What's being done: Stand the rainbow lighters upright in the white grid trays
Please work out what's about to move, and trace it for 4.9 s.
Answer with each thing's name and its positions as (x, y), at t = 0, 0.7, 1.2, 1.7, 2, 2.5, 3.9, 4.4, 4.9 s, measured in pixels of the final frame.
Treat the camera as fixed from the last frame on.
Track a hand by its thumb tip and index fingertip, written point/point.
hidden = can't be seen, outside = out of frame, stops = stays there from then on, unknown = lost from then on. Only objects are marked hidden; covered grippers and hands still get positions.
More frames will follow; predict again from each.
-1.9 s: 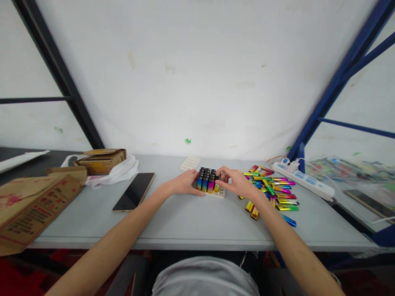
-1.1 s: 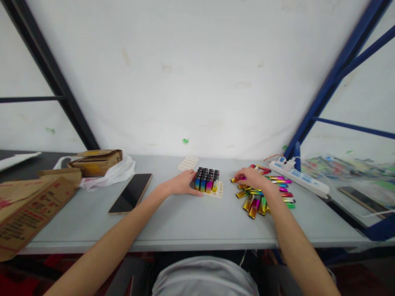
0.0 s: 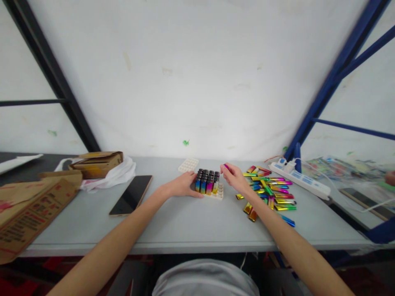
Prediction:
pink-gold rainbow lighter: (228, 169) (227, 173) (228, 173) (226, 173) (226, 170) (216, 188) stops
blue-gold rainbow lighter: hidden hidden hidden hidden hidden hidden hidden (241, 166) (231, 171)
right hand: (220, 165)/(222, 174) (219, 172)/(227, 179) (220, 172)/(228, 179) (217, 171)/(222, 177) (219, 169)/(219, 173) (213, 183)/(215, 181) (245, 185)/(246, 183) (233, 168)/(236, 168) (224, 165)/(226, 174)

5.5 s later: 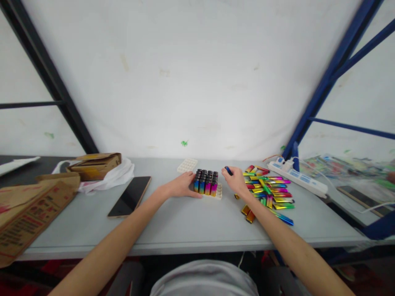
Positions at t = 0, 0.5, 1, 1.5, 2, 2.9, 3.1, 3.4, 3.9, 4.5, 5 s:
blue-gold rainbow lighter: (229, 171) (228, 171) (230, 171) (223, 174) (221, 179) stops
red-gold rainbow lighter: hidden hidden hidden hidden hidden (240, 168) (236, 170) (233, 170) (228, 167) stops
right hand: (222, 169)/(230, 177) (219, 168)/(229, 177) (222, 168)/(225, 174) (218, 169)/(224, 177) (219, 181)/(222, 183) (238, 171)/(238, 172) (235, 173)/(235, 169) (233, 173)/(230, 167) (224, 160)/(226, 170) (226, 162)/(230, 174) (224, 163)/(229, 175)

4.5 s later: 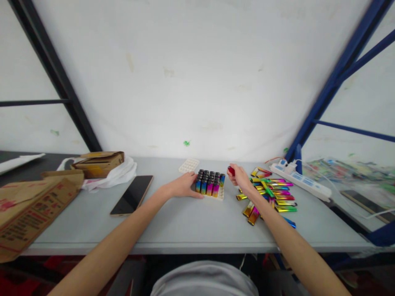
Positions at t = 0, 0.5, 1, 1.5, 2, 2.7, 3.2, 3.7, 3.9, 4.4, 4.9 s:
red-gold rainbow lighter: (231, 172) (230, 172) (229, 173) (221, 185) stops
green-gold rainbow lighter: hidden hidden hidden hidden hidden (236, 173) (232, 164) (230, 172) (230, 172) (229, 173) (231, 169)
right hand: (228, 163)/(232, 175) (227, 163)/(231, 176) (226, 164)/(226, 169) (221, 178)/(223, 177) (251, 167)/(251, 168) (239, 176)/(236, 173) (227, 163)/(226, 165) (228, 161)/(231, 177) (228, 164)/(232, 176) (226, 164)/(230, 177) (230, 159)/(226, 170)

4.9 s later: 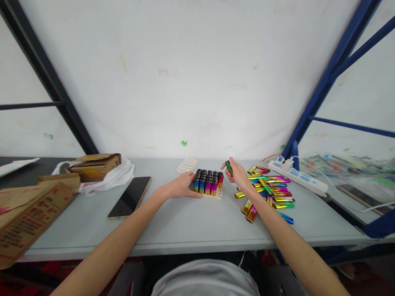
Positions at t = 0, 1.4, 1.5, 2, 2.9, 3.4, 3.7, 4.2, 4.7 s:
smartphone: (130, 197) (135, 193) (134, 193) (136, 190) (131, 191) stops
green-gold rainbow lighter: (229, 168) (220, 185) stops
red-gold rainbow lighter: hidden hidden hidden hidden (242, 182) (234, 168) (231, 164) (230, 168) (231, 170)
left hand: (202, 198)/(197, 185) (146, 188)/(130, 175) (147, 187)/(130, 174) (147, 184)/(132, 171) (203, 197)/(201, 182) (203, 197)/(200, 183) stops
right hand: (228, 157)/(224, 169) (219, 183)/(222, 182) (219, 183)/(223, 182) (220, 184)/(225, 184) (240, 186)/(241, 185) (231, 168)/(230, 166) (227, 163)/(225, 162) (228, 160)/(224, 167) (222, 166)/(230, 176)

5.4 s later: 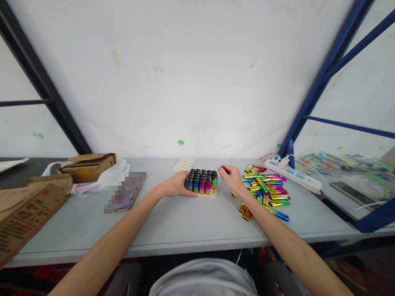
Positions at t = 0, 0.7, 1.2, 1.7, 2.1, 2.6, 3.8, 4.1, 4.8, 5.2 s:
red-gold rainbow lighter: (226, 170) (220, 170) (214, 186) stops
blue-gold rainbow lighter: hidden hidden hidden hidden (242, 179) (233, 166) (228, 168) stops
right hand: (218, 167)/(226, 177) (216, 167)/(217, 172) (213, 180)/(212, 178) (215, 180)/(212, 177) (240, 175)/(237, 172) (228, 167)/(228, 167) (223, 159)/(226, 170) (220, 163)/(221, 170) (222, 167)/(229, 176) (219, 167)/(227, 177)

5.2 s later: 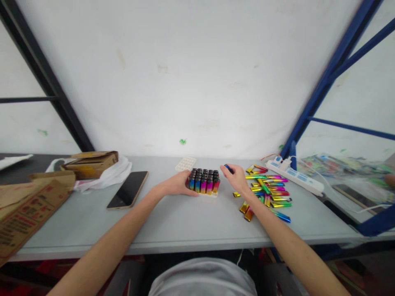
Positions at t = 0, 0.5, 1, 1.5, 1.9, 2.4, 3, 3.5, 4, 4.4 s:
white grid tray: (204, 188) (203, 189) (204, 189) (203, 188) (202, 189) (203, 189) (215, 168) stops
white grid tray: (186, 164) (186, 164) (186, 164) (186, 164) (186, 164) (186, 164) (186, 164) (188, 163) (200, 184) (208, 182)
blue-gold rainbow lighter: (230, 169) (228, 168) (221, 181) (217, 186) (215, 187) (215, 187) (225, 163) stops
pink-gold rainbow lighter: hidden hidden hidden hidden hidden hidden hidden hidden (244, 171) (235, 163)
left hand: (198, 196)/(199, 179) (198, 196)/(199, 179) (197, 196)/(198, 180) (198, 196)/(197, 180) (197, 196)/(196, 181) (198, 196)/(197, 181) (212, 173)/(208, 169) (187, 170)/(183, 163) (189, 195)/(197, 183) (202, 193)/(200, 177)
right hand: (221, 166)/(228, 177) (221, 165)/(223, 172) (217, 174)/(217, 176) (216, 184)/(218, 180) (216, 190)/(216, 181) (216, 188)/(213, 175) (253, 167)/(251, 167) (248, 167)/(253, 166) (241, 173)/(241, 172) (230, 164)/(230, 163)

